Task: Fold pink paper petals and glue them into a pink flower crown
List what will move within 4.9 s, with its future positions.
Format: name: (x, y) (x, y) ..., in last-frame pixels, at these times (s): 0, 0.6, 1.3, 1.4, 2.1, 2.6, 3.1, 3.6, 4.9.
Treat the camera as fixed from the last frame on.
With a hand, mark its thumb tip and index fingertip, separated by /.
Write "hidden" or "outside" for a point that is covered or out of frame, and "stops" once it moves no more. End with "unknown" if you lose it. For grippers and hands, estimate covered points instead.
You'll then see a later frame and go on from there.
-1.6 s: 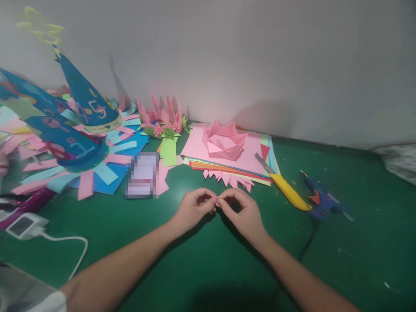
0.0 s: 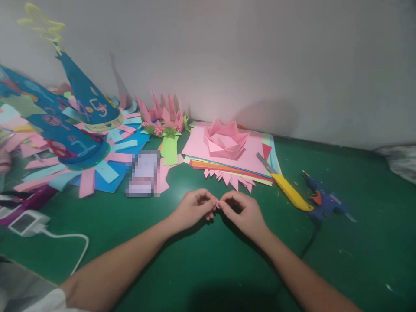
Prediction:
folded pink paper petal: (218, 205) (218, 205) (219, 211) (219, 213) (216, 201) (218, 201) (219, 199) (223, 197) (222, 201)
left hand: (221, 201)/(216, 204) (219, 200)/(217, 205) (223, 208)/(216, 215) (222, 207)/(214, 214) (218, 201)/(214, 207) (221, 201)/(216, 211) (220, 203)/(219, 211) (219, 202)/(215, 210) (218, 205)/(217, 208)
right hand: (221, 202)/(221, 206) (219, 201)/(221, 208) (218, 205)/(222, 215) (218, 205)/(221, 215) (220, 204)/(216, 206) (222, 201)/(221, 204) (221, 199)/(220, 199) (221, 199)/(227, 195) (224, 198)/(238, 197)

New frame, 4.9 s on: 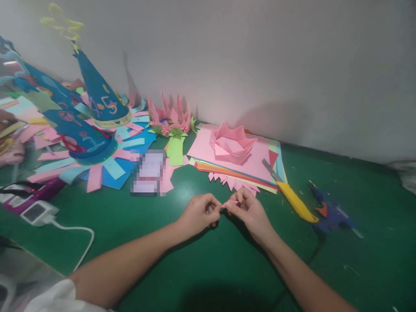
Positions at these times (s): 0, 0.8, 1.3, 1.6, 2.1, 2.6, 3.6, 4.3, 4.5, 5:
folded pink paper petal: (226, 205) (225, 198) (229, 208) (230, 207) (219, 218) (218, 222) hidden hidden hidden hidden
bunch of folded pink petals: (235, 183) (235, 183) (235, 183) (235, 183) (235, 183) (238, 185) (238, 188) (252, 202) (249, 211) (256, 212)
left hand: (221, 209)/(219, 211) (224, 200)/(218, 203) (227, 212)/(221, 213) (229, 210)/(222, 215) (217, 191)/(218, 174) (229, 198)/(230, 180) (242, 213)/(238, 190) (252, 243)/(257, 223) (229, 209)/(233, 210) (212, 184)/(217, 185)
right hand: (228, 202)/(242, 203) (232, 198)/(231, 189) (227, 208)/(235, 202) (228, 208)/(235, 206) (223, 213)/(219, 219) (223, 218)/(217, 223) (247, 187)/(239, 187) (259, 192)/(252, 191) (242, 188)/(237, 188) (240, 157)/(234, 144)

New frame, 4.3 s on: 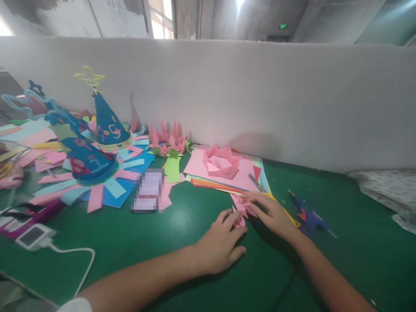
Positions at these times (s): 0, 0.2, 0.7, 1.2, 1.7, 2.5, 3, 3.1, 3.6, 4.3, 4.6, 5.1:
pink paper crown ring: (222, 162) (222, 162) (220, 161) (206, 171) (202, 184) (203, 190) stops
blue hot glue gun: (309, 218) (309, 218) (309, 218) (309, 218) (309, 218) (306, 213) (312, 198) (293, 198) (274, 212) (263, 221) (266, 218) (263, 220)
bunch of folded pink petals: (240, 209) (239, 217) (243, 216) stops
folded pink paper petal: hidden hidden hidden hidden hidden hidden hidden hidden (221, 221) (215, 222) (213, 220) (214, 216)
left hand: (247, 253)/(249, 233) (223, 220)/(227, 221) (207, 198)/(211, 199) (204, 196)/(196, 186) (202, 193)/(196, 190) (219, 228)/(212, 242) (235, 230)/(240, 235) (233, 233)/(235, 236) (227, 218)/(226, 214) (220, 208)/(218, 215) (219, 207)/(215, 210) (220, 216)/(216, 207)
right hand: (248, 203)/(242, 203) (234, 200)/(229, 201) (229, 172)/(224, 162) (219, 180)/(212, 178) (240, 195)/(238, 182) (298, 216)/(311, 220) (299, 212)/(301, 209) (287, 212)/(286, 209) (266, 224)/(262, 234) (259, 231)/(268, 254) (261, 227)/(270, 250) (257, 229)/(267, 252)

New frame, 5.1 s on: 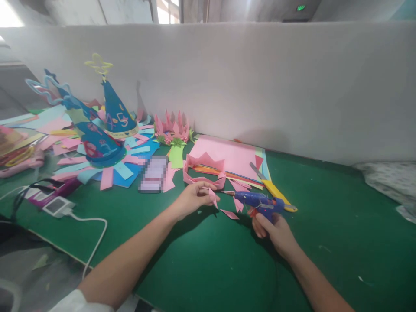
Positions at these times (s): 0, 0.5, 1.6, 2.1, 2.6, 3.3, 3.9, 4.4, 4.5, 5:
blue hot glue gun: (260, 203) (261, 201) (251, 209) (248, 210) (247, 210) (248, 211) (248, 211) (236, 215) (234, 220) (235, 226)
folded pink paper petal: (213, 198) (212, 195) (213, 198) (212, 198) (213, 199) (211, 194) (210, 193) (209, 164) (213, 166) (216, 170)
left hand: (219, 198)/(216, 190) (218, 197)/(211, 187) (214, 195)/(217, 193) (212, 195)/(218, 194) (212, 195)/(218, 194) (209, 193)/(216, 190) (209, 191)/(216, 188) (203, 166)/(210, 164) (206, 167)/(214, 166) (211, 170)/(221, 166)
right hand: (254, 212)/(262, 232) (255, 209)/(263, 230) (247, 218)/(247, 226) (244, 220)/(247, 230) (244, 219)/(252, 234) (244, 220)/(254, 236) (244, 219)/(250, 232) (240, 222)/(247, 228) (238, 227)/(244, 230) (243, 203)/(252, 204)

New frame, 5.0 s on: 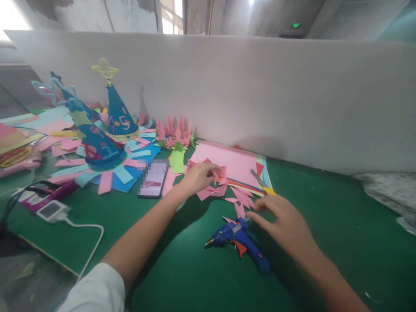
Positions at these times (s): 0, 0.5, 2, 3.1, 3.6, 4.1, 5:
folded pink paper petal: (217, 176) (219, 182) (219, 185) stops
left hand: (212, 176)/(223, 172) (213, 182)/(221, 184) (216, 186)/(220, 187) (213, 192)/(217, 191) (214, 192)/(218, 190) (215, 191)/(218, 189) (214, 190)/(219, 186)
right hand: (246, 211)/(254, 213) (216, 198)/(220, 188) (218, 191)/(224, 191) stops

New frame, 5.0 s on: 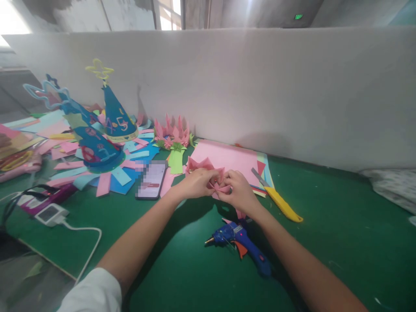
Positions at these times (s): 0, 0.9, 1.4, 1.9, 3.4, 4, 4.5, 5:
blue hot glue gun: (237, 236) (237, 236) (238, 235) (258, 234) (270, 234) (268, 216) (262, 215) (260, 214)
folded pink paper petal: hidden hidden hidden hidden (230, 205) (219, 194) stops
left hand: (214, 191)/(219, 186) (208, 187)/(215, 183) (209, 196)/(216, 179) (242, 207)/(257, 208) (232, 205)/(231, 208) (220, 185)/(217, 191) stops
right hand: (217, 191)/(221, 193) (220, 192)/(221, 182) (245, 258)/(254, 251) (276, 254)/(274, 253) (270, 250)/(273, 251) (259, 230)/(258, 236) (255, 227)/(256, 237) (254, 226)/(256, 238)

